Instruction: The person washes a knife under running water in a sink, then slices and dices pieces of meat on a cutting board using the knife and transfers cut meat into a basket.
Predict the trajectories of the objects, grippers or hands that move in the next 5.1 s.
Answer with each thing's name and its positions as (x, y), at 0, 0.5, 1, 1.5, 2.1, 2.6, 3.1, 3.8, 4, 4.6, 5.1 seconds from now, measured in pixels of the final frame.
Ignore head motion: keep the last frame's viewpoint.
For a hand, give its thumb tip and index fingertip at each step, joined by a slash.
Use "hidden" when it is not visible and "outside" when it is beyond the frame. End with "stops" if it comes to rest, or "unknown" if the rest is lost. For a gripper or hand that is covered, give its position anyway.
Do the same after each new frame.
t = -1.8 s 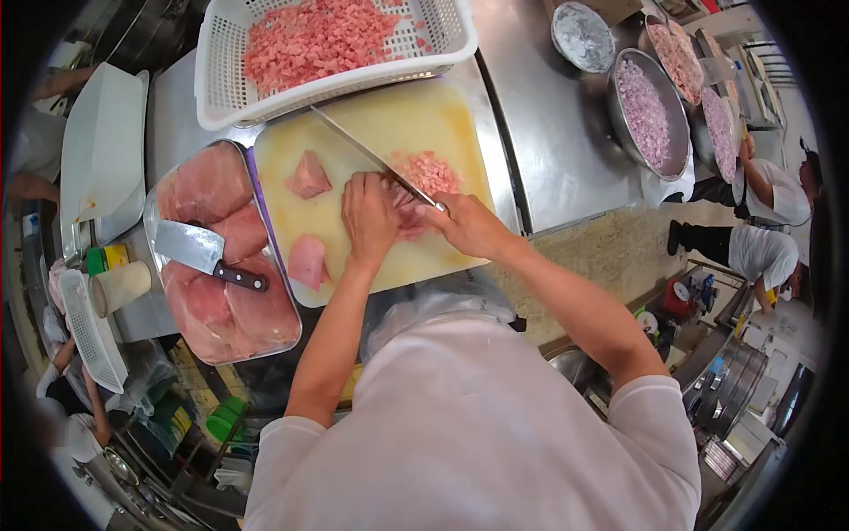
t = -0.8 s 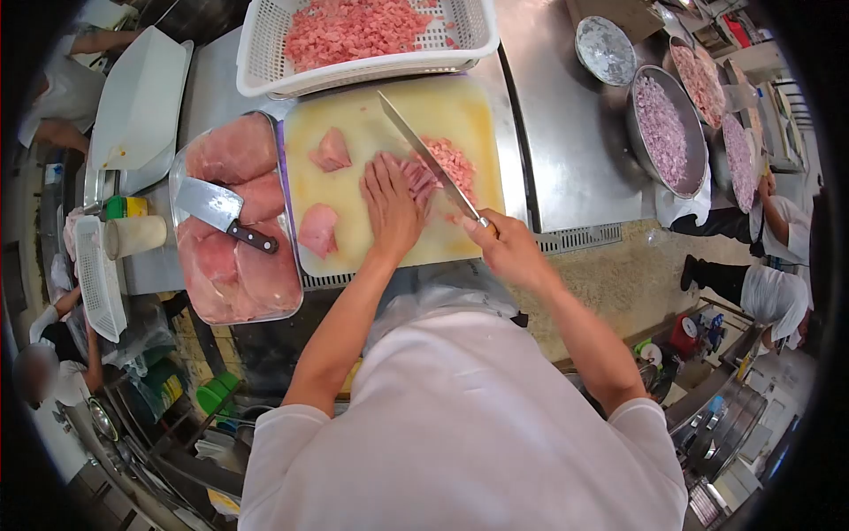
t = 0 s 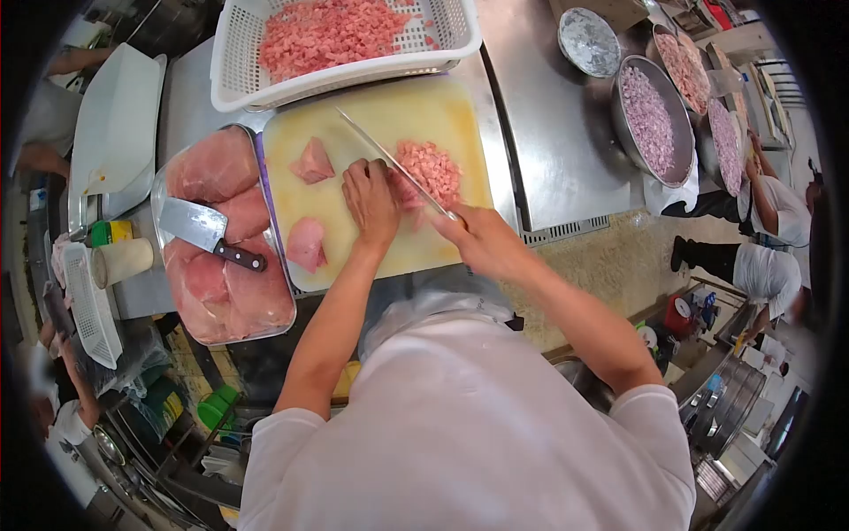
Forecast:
large cleaver with wooden handle: (397, 165) (394, 158) (417, 156) (399, 173) (381, 153) (410, 168) (371, 153) (393, 176) (408, 193) (395, 176) (378, 160)
left hand: (387, 179)/(381, 168) (401, 207)/(390, 191) (409, 217)/(400, 213) (389, 177)/(385, 169) (389, 180)/(380, 170) (390, 189)/(387, 177) (385, 187)/(381, 179) (409, 218)/(383, 179) (405, 212)/(382, 178) (382, 187)/(380, 174) (388, 201)/(378, 183)
right hand: (435, 219)/(444, 224) (432, 211)/(435, 222) (461, 228)/(459, 238) (434, 238)/(438, 249) (407, 214)/(416, 228) (448, 231)/(459, 248) (411, 204)/(419, 220) (434, 235)/(439, 237) (448, 269)/(453, 258) (426, 246)/(429, 249) (402, 225)/(410, 240)

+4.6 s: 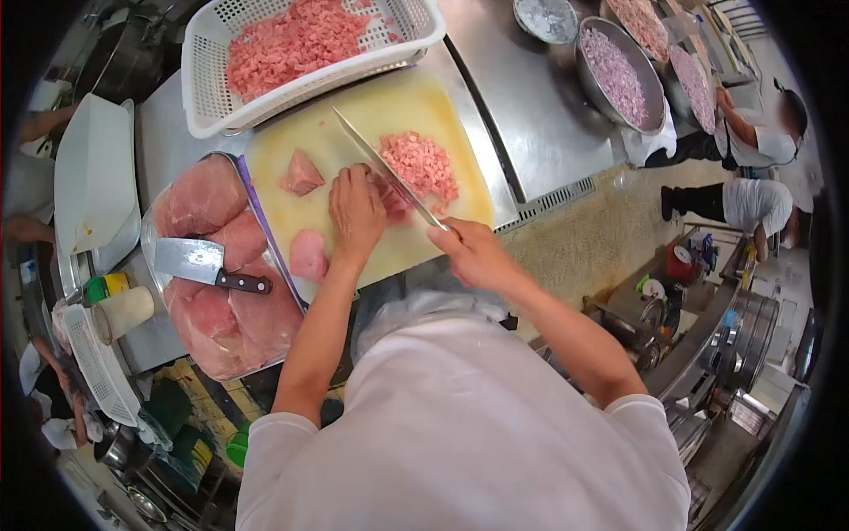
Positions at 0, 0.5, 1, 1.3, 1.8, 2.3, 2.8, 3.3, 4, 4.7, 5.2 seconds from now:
large cleaver with wooden handle: (387, 169) (367, 158) (396, 206) (351, 162) (343, 169) (350, 186) (344, 193) (352, 192) (356, 181) (475, 211) (482, 169)
left hand: (374, 185)/(370, 173) (382, 197)/(369, 182) (376, 206)/(362, 184) (370, 205)/(365, 191) (363, 216)/(362, 199) (367, 226)/(361, 211) (356, 233)/(358, 220) (355, 225)/(355, 212) (348, 214)/(339, 203) (388, 160)/(366, 129) (444, 229)/(429, 170)
right hand: (432, 230)/(433, 235) (403, 216)/(413, 231) (445, 276)/(451, 269) (393, 221)/(406, 230) (385, 224)/(398, 230) (392, 248)/(408, 257) (379, 255)/(389, 266) (401, 247)/(420, 267) (416, 237)/(427, 235) (532, 281)/(539, 260) (505, 245)/(499, 237)

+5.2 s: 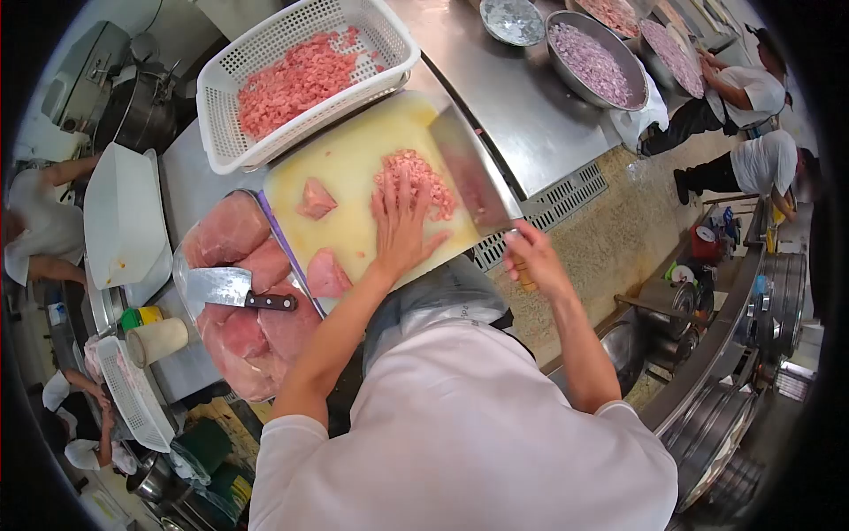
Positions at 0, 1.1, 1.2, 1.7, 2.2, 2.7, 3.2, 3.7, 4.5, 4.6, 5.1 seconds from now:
large cleaver with wooden handle: (472, 170) (418, 105) (422, 126) (464, 154) (442, 203) (544, 198) (539, 187) (427, 205) (450, 179) (448, 177) (434, 167)
batch of sliced and diced raw meat: (415, 187) (340, 44) (328, 52) (320, 65) stops
left hand: (449, 232)/(425, 179) (354, 31)/(340, 22) (339, 40)/(330, 38) (401, 184)/(394, 159) (372, 155)/(355, 139) (482, 167)/(484, 147) (480, 144)/(477, 131) (405, 184)/(374, 171) (371, 228)/(368, 220) (378, 261)/(371, 244) (369, 254)/(367, 248)
right hand: (505, 235)/(501, 231) (455, 176)/(450, 184) (462, 208)/(462, 209) (492, 216)/(494, 195) (478, 278)/(474, 267) (553, 266)/(547, 266) (556, 261)/(547, 256) (471, 254)/(465, 255) (499, 234)/(495, 229) (499, 232)/(497, 230) (483, 229)/(480, 218)

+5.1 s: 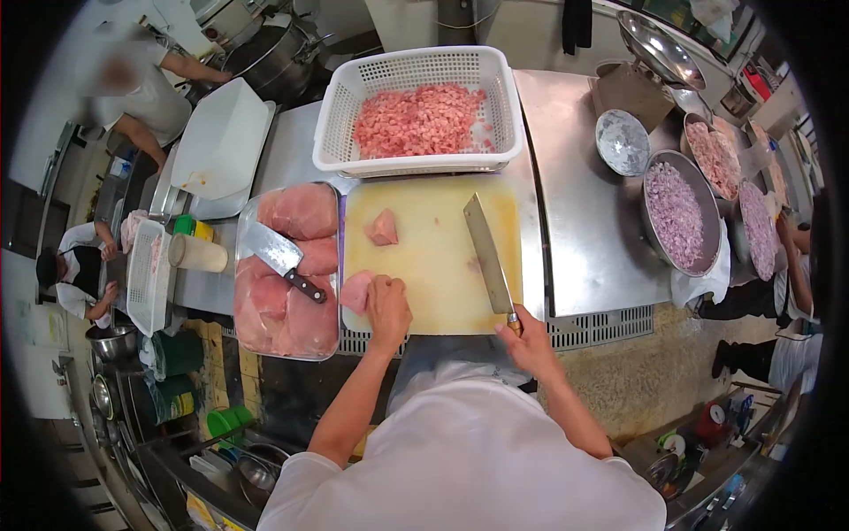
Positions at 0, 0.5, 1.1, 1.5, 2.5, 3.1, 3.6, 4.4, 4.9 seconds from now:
large cleaver with wooden handle: (487, 255) (490, 256) (487, 257) (490, 257) (490, 253) (473, 257) (466, 263) (451, 252) (436, 232)
rounded chunk of raw pink meat: (356, 291) (356, 291) (356, 291) (356, 291) (464, 260) (460, 261) (448, 264) (449, 259) (448, 257)
left hand: (401, 296)/(401, 291) (397, 311)/(401, 305) (387, 196)/(392, 189) (345, 270)/(339, 257) (460, 269)/(440, 235) (458, 280)/(452, 232) (449, 275)/(442, 243) (445, 262)/(443, 246) (439, 259)/(437, 241)
right hand: (498, 326)/(503, 315) (497, 329)/(505, 310) (494, 329)/(502, 313) (499, 326)/(498, 314) (500, 316)/(498, 308) (485, 321)/(491, 307) (487, 323)/(495, 319) (470, 299)/(483, 305) (457, 281)/(472, 282)

